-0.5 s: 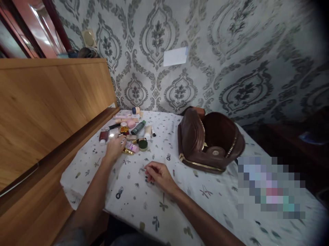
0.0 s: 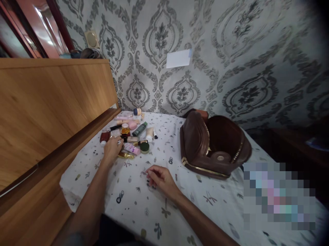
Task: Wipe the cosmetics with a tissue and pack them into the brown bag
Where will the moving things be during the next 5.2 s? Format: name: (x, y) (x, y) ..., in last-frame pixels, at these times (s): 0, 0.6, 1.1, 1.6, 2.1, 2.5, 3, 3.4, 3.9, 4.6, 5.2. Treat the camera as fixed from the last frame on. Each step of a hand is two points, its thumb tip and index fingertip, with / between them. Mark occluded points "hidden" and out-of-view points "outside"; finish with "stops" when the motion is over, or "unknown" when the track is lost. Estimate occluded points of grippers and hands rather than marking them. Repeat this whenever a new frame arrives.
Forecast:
white tissue: (120, 141) (132, 144) (145, 147) (146, 148) (161, 161) (167, 175) (154, 142) (155, 152) (153, 147) (155, 154) (168, 178)
foundation bottle with black cap: (132, 139) (134, 139) (152, 154) (158, 160) (161, 163) (162, 158) (161, 165) (155, 167) (160, 164) (161, 166) (165, 160)
left hand: (122, 139)/(122, 140) (131, 141)/(133, 137) (142, 152)/(149, 148) (146, 145)/(150, 138) (158, 161)/(166, 158) (162, 178)/(173, 173) (154, 145)/(158, 138) (154, 145)/(155, 149) (151, 148)/(153, 144) (156, 155)/(159, 151) (163, 179)/(174, 177)
right hand: (146, 171)/(147, 177) (146, 171)/(147, 177) (163, 153)/(150, 161) (161, 157)/(154, 161) (161, 160)/(161, 160) (164, 154)/(160, 159) (160, 164)/(157, 163) (153, 173)/(151, 167) (158, 165)/(155, 164) (161, 160)/(158, 160) (166, 156)/(167, 160)

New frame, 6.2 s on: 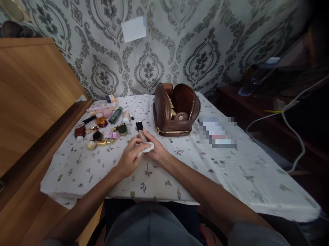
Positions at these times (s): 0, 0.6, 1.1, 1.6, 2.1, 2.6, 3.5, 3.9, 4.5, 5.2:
white tissue: (147, 148) (142, 141) (135, 133) (145, 139) (141, 134) (148, 141) (143, 141) (149, 147) (135, 145) (129, 146)
foundation bottle with black cap: (141, 132) (142, 135) (142, 139) (146, 132) (146, 136) (147, 131) (148, 133) (149, 132) (145, 131) (145, 134)
left hand: (142, 149)/(151, 145) (140, 143)/(147, 139) (135, 132)/(138, 128) (142, 140)/(148, 136) (140, 134)/(145, 129) (144, 143)/(151, 140) (141, 141)/(145, 138) (146, 148)/(152, 145) (135, 136)/(135, 135) (132, 144)/(130, 141)
right hand: (141, 128)/(141, 133) (143, 129)/(141, 132) (142, 130)/(142, 133) (146, 128)/(145, 132) (145, 127)/(145, 133) (148, 127)/(143, 129) (147, 127)/(145, 128) (149, 126)/(148, 131) (145, 127)/(147, 131) (140, 138)/(141, 130)

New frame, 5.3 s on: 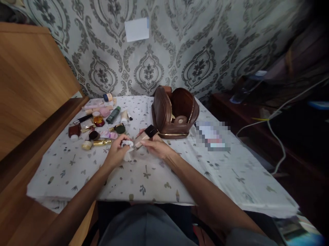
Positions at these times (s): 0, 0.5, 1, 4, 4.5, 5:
white tissue: (128, 148) (131, 142) (129, 149) hidden (144, 148) (143, 149)
foundation bottle with black cap: (145, 135) (139, 143) (141, 142) (185, 111) stops
left hand: (131, 145)/(130, 143) (131, 144)/(134, 141) (136, 155)/(135, 145) unknown
right hand: (140, 142)/(141, 132) (131, 156)/(134, 144) (135, 152)/(138, 143) (187, 114)/(184, 108) (186, 113)/(183, 111) (187, 115)/(183, 112)

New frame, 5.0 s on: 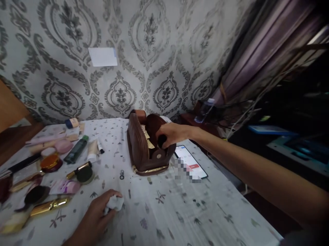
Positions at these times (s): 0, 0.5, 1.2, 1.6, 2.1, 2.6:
white tissue: (115, 204) (114, 203) (114, 204) (114, 204) (48, 181) (18, 217)
left hand: (115, 207)/(121, 199) (115, 207)/(121, 199) (114, 207)/(121, 200) (114, 209)/(120, 202) (60, 178)/(60, 176) (33, 214)/(36, 211)
right hand: (163, 146)/(158, 142) (163, 148)/(155, 144) (161, 148)/(157, 146) (161, 150)/(157, 144) (126, 173)/(124, 171) outside

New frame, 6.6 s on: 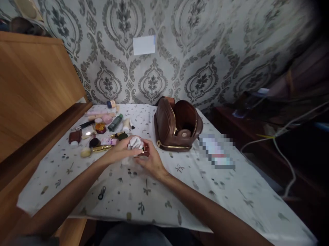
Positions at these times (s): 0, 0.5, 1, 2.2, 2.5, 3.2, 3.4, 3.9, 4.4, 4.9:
white tissue: (135, 143) (125, 151) (140, 160) (131, 151) (128, 154) (126, 157) (132, 153) (140, 163) (127, 167) (124, 160)
round jar with pale pink lid: (143, 148) (137, 157) (141, 157) (137, 157) (137, 158) (138, 161) (138, 162) (141, 162) (138, 161) (137, 165)
left hand: (142, 148)/(143, 142) (126, 144)/(129, 141) (138, 163)/(141, 160) (128, 153)/(133, 150) (127, 156)/(129, 157) (126, 160)/(129, 155) (130, 155)/(135, 149) (130, 162)/(145, 166) (115, 168)/(126, 175) (119, 158)/(130, 157)
right hand: (134, 158)/(140, 140) (136, 169)/(140, 148) (134, 167)/(137, 153) (132, 168)/(139, 154) (132, 167)/(138, 153) (134, 171)/(136, 154) (134, 172)/(136, 156) (134, 173)/(136, 155) (135, 173)/(136, 154) (135, 175)/(134, 156)

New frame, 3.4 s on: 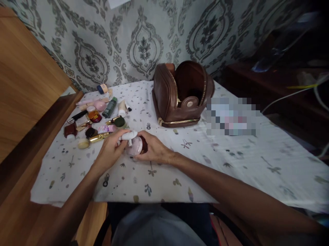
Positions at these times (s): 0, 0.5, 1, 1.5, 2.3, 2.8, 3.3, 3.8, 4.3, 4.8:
white tissue: (129, 137) (138, 146) (127, 152) (122, 146) (130, 132) (136, 132) (126, 135) (128, 133) (133, 139) (135, 142)
round jar with pale pink lid: (138, 146) (142, 145) (138, 144) (137, 148) (143, 143) (142, 146) (140, 145) (140, 145) (142, 143) (141, 132)
left hand: (127, 139)/(132, 132) (128, 147)/(145, 149) (113, 156)/(127, 161) (117, 144)/(129, 142) (127, 135)/(133, 131) (130, 137)/(141, 138) (130, 135)/(131, 133) (125, 137)/(130, 133) (126, 146)/(136, 145) (125, 151)/(137, 151)
right hand: (135, 157)/(135, 139) (135, 157)/(135, 139) (135, 157)/(134, 137) (137, 160)/(132, 140) (136, 158)/(138, 131) (136, 159)/(138, 122) (136, 159)/(130, 133) (134, 160)/(134, 131) (135, 157)/(133, 133) (142, 139)/(142, 126)

